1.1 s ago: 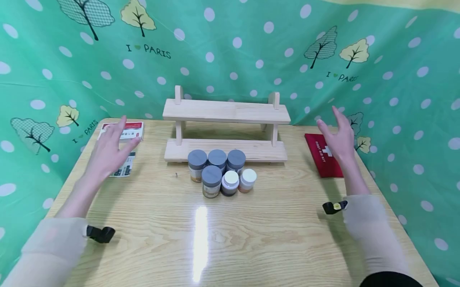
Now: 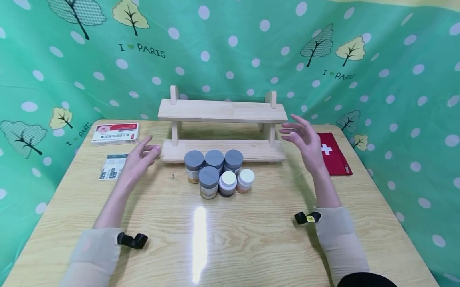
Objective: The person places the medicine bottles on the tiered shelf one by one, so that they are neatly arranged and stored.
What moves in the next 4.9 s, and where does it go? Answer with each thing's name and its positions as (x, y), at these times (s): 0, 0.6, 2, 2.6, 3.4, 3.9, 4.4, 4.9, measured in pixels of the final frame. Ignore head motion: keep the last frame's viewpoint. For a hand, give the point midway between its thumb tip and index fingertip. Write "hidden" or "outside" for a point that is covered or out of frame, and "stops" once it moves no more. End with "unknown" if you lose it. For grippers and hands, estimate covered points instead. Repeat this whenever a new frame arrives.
white pill bottle with orange label: (245, 180) (245, 180) (245, 179) (246, 180) (259, 164) (258, 144) (241, 121) (223, 102)
left hand: (150, 140) (158, 144) (159, 148) (160, 148) unknown
right hand: (290, 124) (263, 146) (243, 179) (243, 180) (259, 161) (258, 139) (240, 113) (220, 94)

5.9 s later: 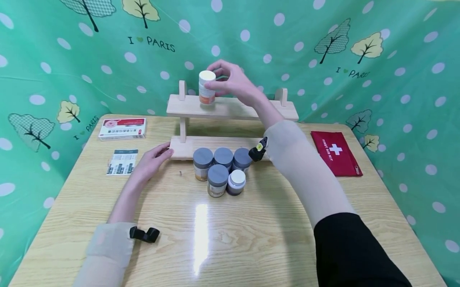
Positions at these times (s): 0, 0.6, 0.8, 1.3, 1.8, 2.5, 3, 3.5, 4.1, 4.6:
right hand: (202, 78) (200, 83) (198, 83) (199, 81) (213, 78) (243, 101) (253, 127) (254, 151) (243, 172) (240, 179)

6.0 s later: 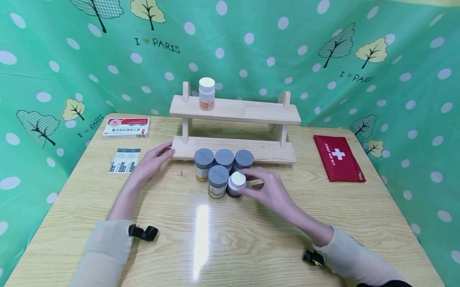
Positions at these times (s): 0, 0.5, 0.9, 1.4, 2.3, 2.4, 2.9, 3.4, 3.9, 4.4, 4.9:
white pill bottle with dark blue label: (236, 185) (236, 185) (237, 186) (237, 186) (249, 174) (251, 171) (256, 148) (255, 115) (253, 90) (248, 84) (244, 91)
right hand: (236, 183) (235, 182) (236, 184) (236, 185) (250, 169) (252, 165) (258, 139) (258, 103) (254, 77) (247, 72) (243, 80)

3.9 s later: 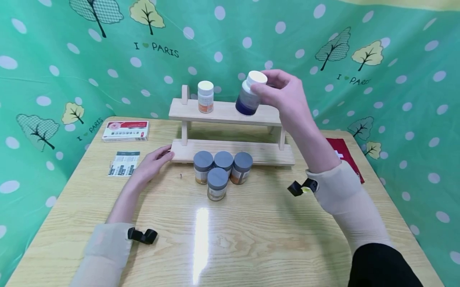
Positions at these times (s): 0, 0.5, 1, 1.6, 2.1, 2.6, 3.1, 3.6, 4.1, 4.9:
white pill bottle with dark blue label: (251, 93) (246, 87) (242, 93) (239, 98) stops
right hand: (251, 80) (244, 75) (241, 83) (238, 87) (237, 88) (238, 88) (254, 91) (270, 116) (262, 132) (243, 157)

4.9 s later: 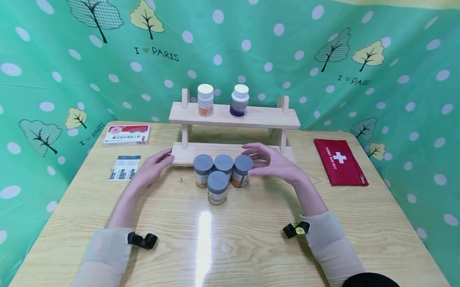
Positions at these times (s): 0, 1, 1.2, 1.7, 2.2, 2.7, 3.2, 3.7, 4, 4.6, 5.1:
gray-lidded bottle with orange and gray label: (242, 171) (242, 170) (242, 171) (246, 167) (255, 156) (265, 145) (279, 124) (283, 104) (279, 96) (275, 98) (274, 98)
right hand: (243, 160) (238, 167) (238, 167) (243, 160) (255, 149) (267, 135) (282, 110) (286, 87) (283, 78) (278, 80) (277, 82)

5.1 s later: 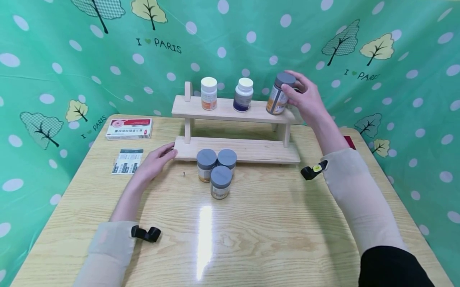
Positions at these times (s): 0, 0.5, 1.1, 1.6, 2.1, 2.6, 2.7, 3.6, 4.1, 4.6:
right hand: (282, 76) (283, 77) (305, 92) (283, 124) (254, 144) (236, 163) (233, 166) (223, 181) stops

